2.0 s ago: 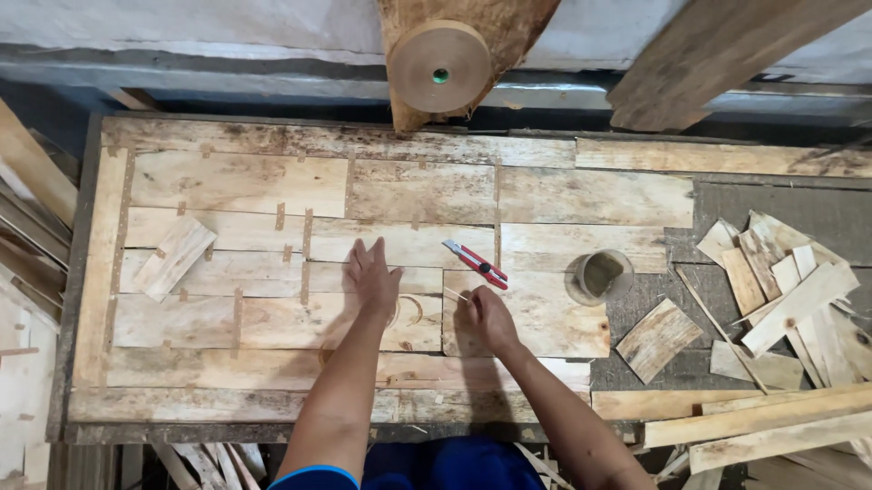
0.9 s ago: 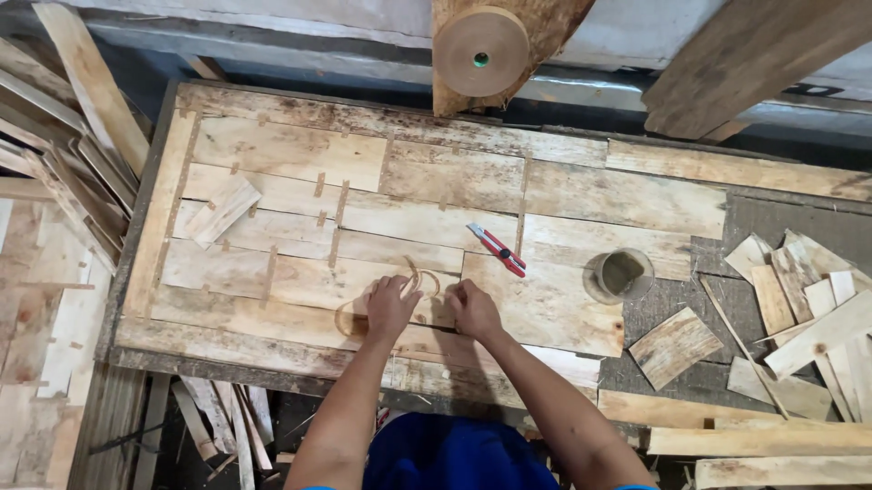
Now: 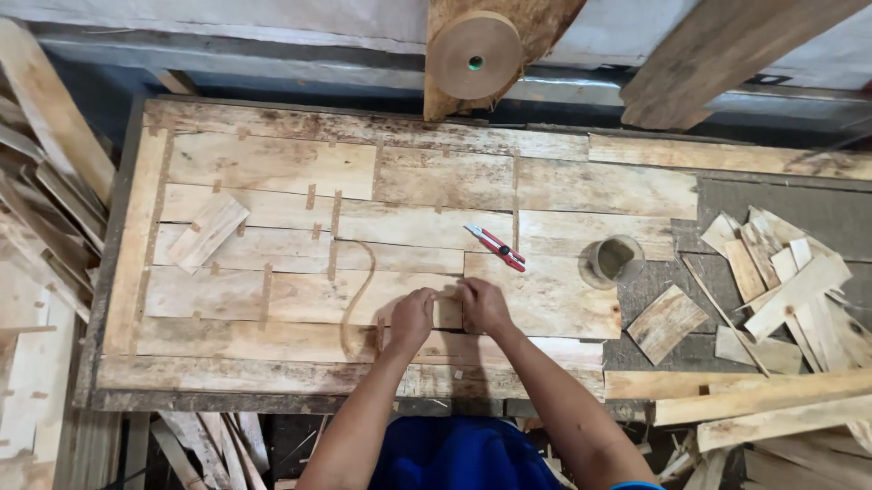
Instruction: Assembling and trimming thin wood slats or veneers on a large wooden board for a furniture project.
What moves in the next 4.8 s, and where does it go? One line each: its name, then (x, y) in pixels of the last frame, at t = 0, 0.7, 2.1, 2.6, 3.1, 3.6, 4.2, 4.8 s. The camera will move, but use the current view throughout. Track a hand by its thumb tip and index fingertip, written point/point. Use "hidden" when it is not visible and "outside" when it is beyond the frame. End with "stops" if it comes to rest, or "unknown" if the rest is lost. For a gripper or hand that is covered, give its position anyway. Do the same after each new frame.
red utility knife: (496, 248) (491, 248) (551, 248) stops
long strip of brown paper tape: (357, 302) (362, 306) (515, 316) (527, 313) (502, 330) (560, 298) stops
left hand: (433, 296)/(437, 292) (450, 294)/(447, 294) (608, 285)/(596, 295) (623, 268)/(604, 291) (602, 285)/(585, 298) (571, 307)/(556, 320) (559, 311)/(547, 324) (555, 312)/(543, 325)
right hand: (459, 289)/(458, 286) (502, 262)/(509, 254) (636, 256)/(635, 253) (596, 271)/(639, 249) (595, 268)/(621, 257) (596, 260)/(618, 262) (638, 262)/(638, 257) (595, 283)/(613, 273)

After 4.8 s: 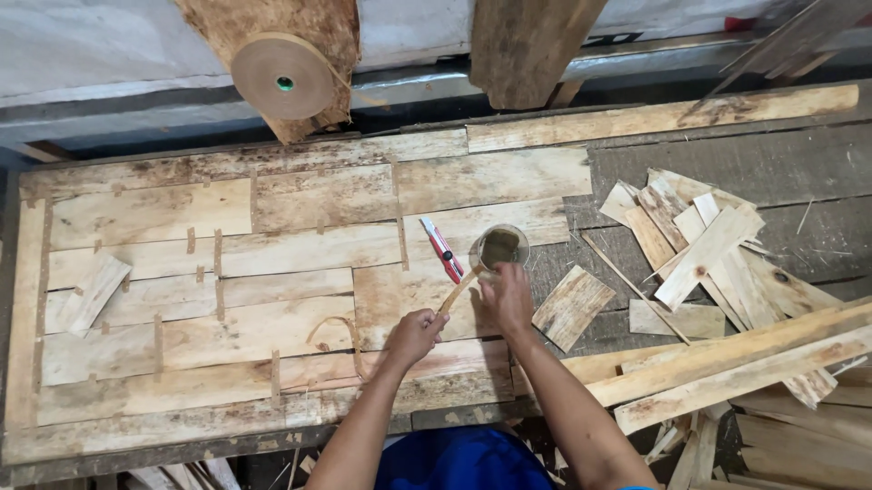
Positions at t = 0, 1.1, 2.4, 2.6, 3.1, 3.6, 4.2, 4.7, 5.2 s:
long strip of brown paper tape: (447, 305) (440, 320) (383, 331) (351, 341) (353, 348) (350, 356) stops
left hand: (448, 316)/(440, 331) (438, 332)/(430, 347) (377, 339)/(378, 355) (332, 367)/(338, 377) (349, 393)/(354, 395) (347, 356)/(335, 371) (339, 304)/(335, 277) stops
right hand: (481, 280)/(498, 266) (481, 277)/(489, 278) (436, 271)/(440, 270) (392, 276)/(396, 275) (364, 277)/(369, 275) (353, 278)/(356, 275) (352, 276)/(357, 272) (350, 271)/(353, 270) (345, 268)/(348, 266)

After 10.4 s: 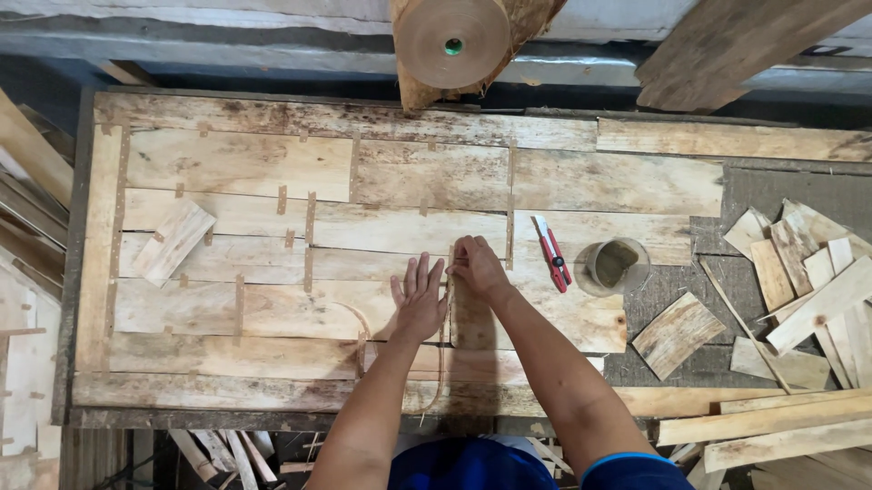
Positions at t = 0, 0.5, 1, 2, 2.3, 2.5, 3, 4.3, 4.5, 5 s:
left hand: (446, 298)/(440, 261) (448, 297)/(441, 261) (448, 297)/(435, 262) (454, 333)/(451, 335) stops
right hand: (447, 269)/(459, 250) (461, 266)/(473, 264) (456, 267)/(468, 268) (460, 264)/(471, 265) (459, 264)/(471, 265) (456, 267)/(472, 265) (457, 265)/(472, 266) (452, 283)/(472, 271) (453, 286)/(471, 271) (453, 301)/(466, 277)

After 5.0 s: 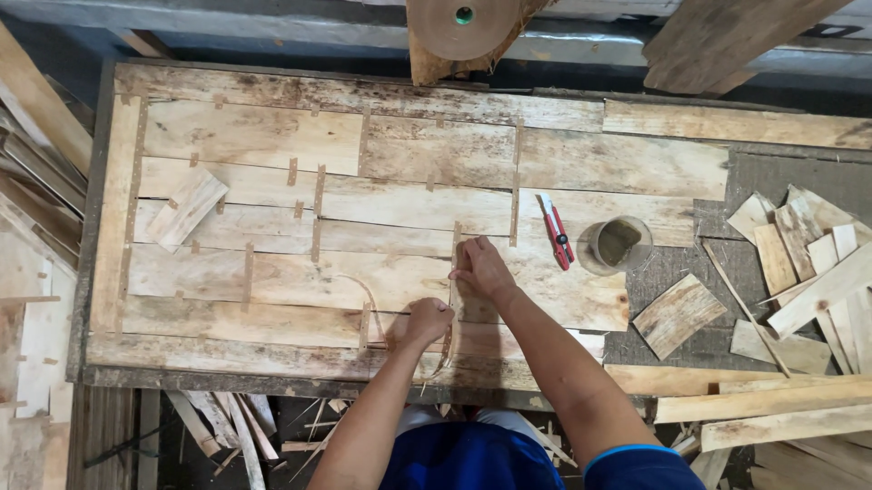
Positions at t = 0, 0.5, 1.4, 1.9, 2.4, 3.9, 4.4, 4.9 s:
long strip of brown paper tape: (451, 331) (449, 333) (447, 333) (447, 335) (385, 340) (371, 327) stops
left hand: (452, 311)/(448, 317) (451, 310)/(449, 317) (453, 311)/(447, 323) (453, 314)/(446, 320) (459, 312)/(459, 309) (437, 326)/(441, 302) (451, 328)/(453, 303) (448, 320)/(453, 302)
right hand: (450, 277)/(464, 253) (449, 292)/(464, 262) (451, 294)/(465, 283) (451, 296)/(466, 279) (447, 290)/(460, 279) (461, 326)/(454, 303) (477, 309)/(469, 296) (541, 236)/(547, 232)

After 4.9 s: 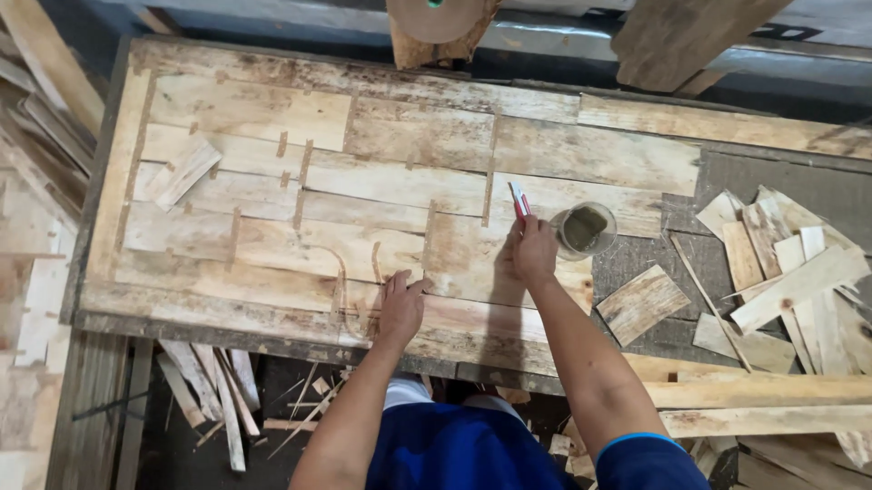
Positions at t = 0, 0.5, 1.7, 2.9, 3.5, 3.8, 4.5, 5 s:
red utility knife: (520, 210) (479, 253) (426, 295) (451, 305) (500, 271) stops
long strip of brown paper tape: (352, 316) (352, 316) (352, 316) (352, 316) (339, 296) (341, 303) (371, 324) (372, 326)
left hand: (420, 299)/(426, 282) (413, 296)/(421, 273) (404, 280)/(427, 268) (401, 280)/(422, 265) (377, 288)/(372, 290) (396, 294)/(391, 295) (441, 319)/(438, 313) (447, 326)/(444, 321)
right hand: (517, 224)/(524, 221) (478, 263)/(485, 241) (417, 320)/(440, 287) (447, 320)/(458, 316) (499, 285)/(508, 272) (513, 283)/(521, 269) (553, 325)/(575, 309) (554, 324)/(573, 309)

